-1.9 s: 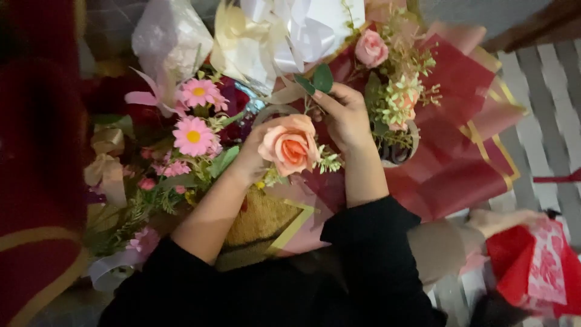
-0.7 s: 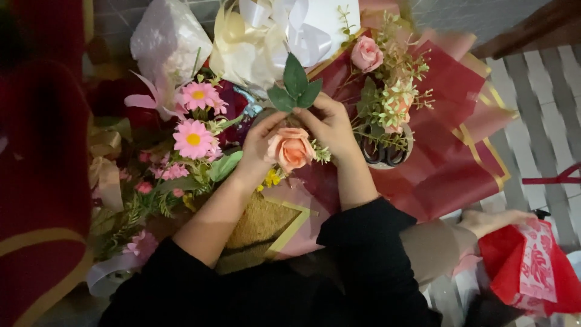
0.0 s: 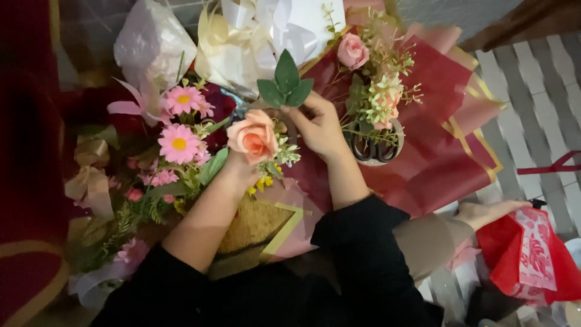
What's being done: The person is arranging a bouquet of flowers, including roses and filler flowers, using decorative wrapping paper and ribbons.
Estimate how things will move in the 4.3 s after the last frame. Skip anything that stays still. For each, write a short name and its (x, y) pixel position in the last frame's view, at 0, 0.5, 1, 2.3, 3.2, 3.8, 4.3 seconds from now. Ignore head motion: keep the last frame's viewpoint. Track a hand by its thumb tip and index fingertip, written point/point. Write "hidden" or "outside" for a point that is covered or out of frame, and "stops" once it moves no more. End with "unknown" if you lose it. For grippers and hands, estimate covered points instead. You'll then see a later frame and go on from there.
peach rose stem with leaves and filler sprigs: (260, 133) (239, 121) (255, 134) (274, 140) (288, 144) (284, 149) (286, 144)
left hand: (256, 114)/(257, 113) (254, 122)/(258, 122) (257, 128)/(264, 127) (260, 125)/(260, 115) (270, 138)/(257, 118) (274, 125)/(264, 111) (283, 127)/(265, 111)
right hand: (286, 102)/(282, 103) (277, 115)/(277, 105) (272, 126)/(269, 121) (274, 119)/(271, 101) (284, 113)/(284, 112) (279, 114)/(282, 110) (285, 115)/(285, 110)

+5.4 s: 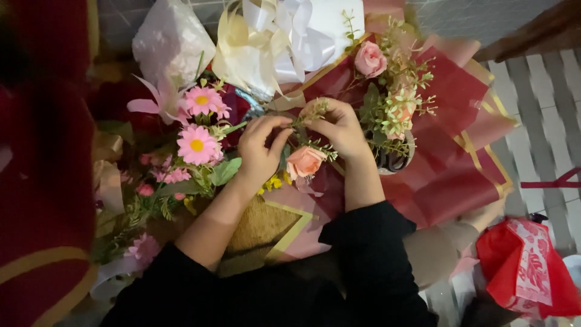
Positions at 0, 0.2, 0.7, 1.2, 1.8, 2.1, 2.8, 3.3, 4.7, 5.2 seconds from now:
peach rose stem with leaves and filler sprigs: (307, 153) (306, 153) (305, 155) (301, 153) (299, 155) (301, 153) (295, 148) (300, 154) (305, 159) (304, 155)
right hand: (304, 123)/(303, 112) (303, 124)/(304, 113) (301, 129)/(302, 112) (294, 133)/(299, 112) (291, 138)/(296, 116) (296, 132)/(302, 105) (292, 128)/(298, 100) (288, 133)/(290, 116) (290, 140)/(292, 112) (295, 128)/(297, 121)

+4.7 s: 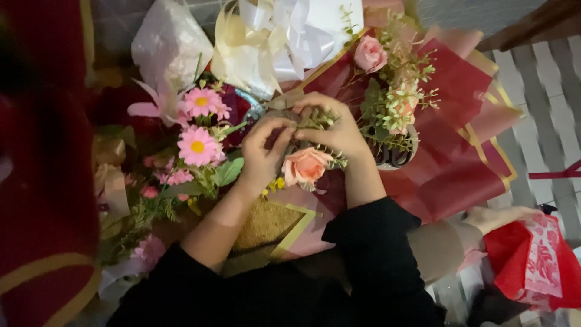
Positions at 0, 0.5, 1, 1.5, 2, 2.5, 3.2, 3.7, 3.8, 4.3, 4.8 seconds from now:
peach rose stem with leaves and filler sprigs: (309, 158) (308, 153) (312, 154) (311, 156) (310, 149) (303, 151) (298, 147) stops
left hand: (292, 126)/(294, 123) (295, 127)/(292, 114) (296, 126)/(295, 123) (299, 133)/(297, 117) (296, 130)/(298, 113) (290, 123)/(293, 117) (289, 122)/(290, 117) stops
right hand: (293, 139)/(295, 111) (299, 127)/(300, 119) (300, 127)/(302, 119) (303, 123)/(304, 115) (304, 121)/(302, 115) (297, 135)/(295, 115) (292, 125)/(292, 118) (292, 120)/(294, 116) stops

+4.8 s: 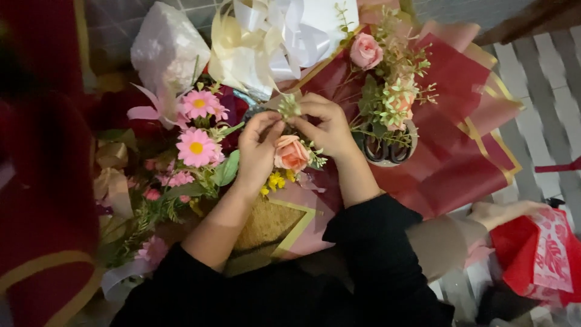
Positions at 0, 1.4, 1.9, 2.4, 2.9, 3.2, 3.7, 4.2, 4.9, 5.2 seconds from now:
left hand: (283, 122)/(282, 116) (288, 125)/(286, 124) (282, 118)/(280, 112) (279, 115)/(275, 109) (280, 119)/(281, 112) (284, 123)/(285, 116) (283, 123)/(285, 119) (275, 117)/(283, 123) (275, 119)/(278, 122) (273, 117)/(279, 127)

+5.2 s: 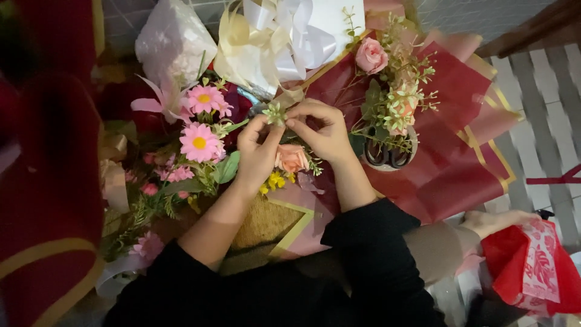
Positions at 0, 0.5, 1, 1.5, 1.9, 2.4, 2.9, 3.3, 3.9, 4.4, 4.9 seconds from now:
left hand: (278, 118)/(284, 128) (275, 119)/(284, 124) (282, 118)/(287, 123) (284, 117)/(284, 111) (282, 117)/(286, 115) (284, 118)/(284, 115) (282, 119)/(285, 117) (280, 119)/(281, 116) (280, 121)/(281, 115) (282, 113)/(280, 111) (283, 116)/(284, 110)
right hand: (287, 121)/(287, 119) (286, 120)/(282, 106) (287, 118)/(285, 115) (287, 118)/(285, 118) (286, 119)/(283, 117) (283, 120)/(284, 116) (284, 121)/(286, 123) (285, 124)/(284, 122) (314, 98)/(308, 83) (294, 111)/(289, 95) (290, 123)/(290, 108)

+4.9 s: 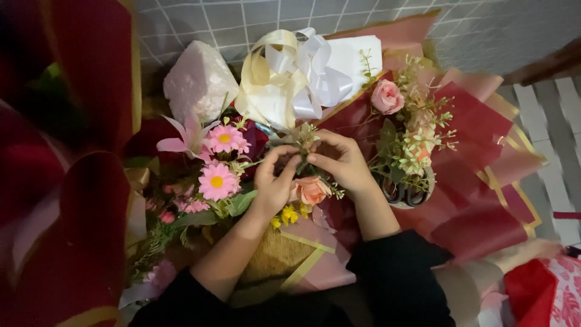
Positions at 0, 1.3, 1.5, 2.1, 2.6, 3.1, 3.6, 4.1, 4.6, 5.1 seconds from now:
right hand: (303, 161)/(303, 146) (310, 145)/(304, 134) (311, 146)/(305, 134) (298, 159)/(297, 149) (302, 156)/(307, 149) (305, 155)/(304, 151) (302, 158)/(304, 151) (303, 154)/(307, 150) (305, 153)/(306, 151) (301, 157)/(304, 151)

